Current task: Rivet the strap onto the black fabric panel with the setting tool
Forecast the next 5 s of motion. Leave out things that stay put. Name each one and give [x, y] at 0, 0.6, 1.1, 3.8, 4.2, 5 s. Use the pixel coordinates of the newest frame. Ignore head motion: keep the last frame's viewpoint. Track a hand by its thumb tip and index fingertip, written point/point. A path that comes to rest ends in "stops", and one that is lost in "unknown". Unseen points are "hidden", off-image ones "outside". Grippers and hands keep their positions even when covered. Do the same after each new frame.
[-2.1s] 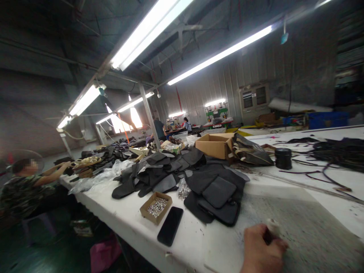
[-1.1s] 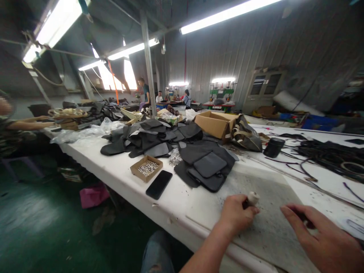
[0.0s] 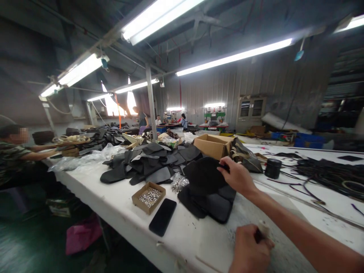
black fabric panel with strap: [205, 175] [326, 228] outside outside outside outside
white-wrapped rivet setting tool: [264, 231] [264, 230] [263, 231] hidden [255, 216] [234, 218]
right hand: [219, 167]/[220, 165] outside outside outside outside outside

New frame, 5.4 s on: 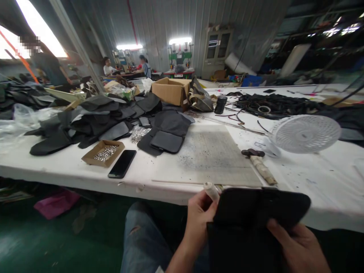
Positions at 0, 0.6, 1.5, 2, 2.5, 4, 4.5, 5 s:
black fabric panel with strap: [255, 230] [216, 190] [216, 185] [215, 184] [215, 184] [216, 190] [216, 185] [216, 185]
white-wrapped rivet setting tool: [212, 193] [181, 192] [201, 155] [200, 142] [205, 145] [205, 144] [209, 147] [209, 146]
left hand: [226, 200]/[223, 197] [192, 195]/[191, 193] [210, 161]/[207, 160] [210, 146]/[206, 146] [213, 149]/[209, 150] [210, 148]/[208, 149] [212, 151]/[212, 153] [212, 151]/[210, 153]
right hand: [262, 217]/[261, 219] [222, 167]/[225, 170] [210, 160]/[206, 151] [210, 160]/[210, 149] [211, 159]/[211, 151] [210, 159]/[210, 151] [233, 155]/[234, 148] unknown

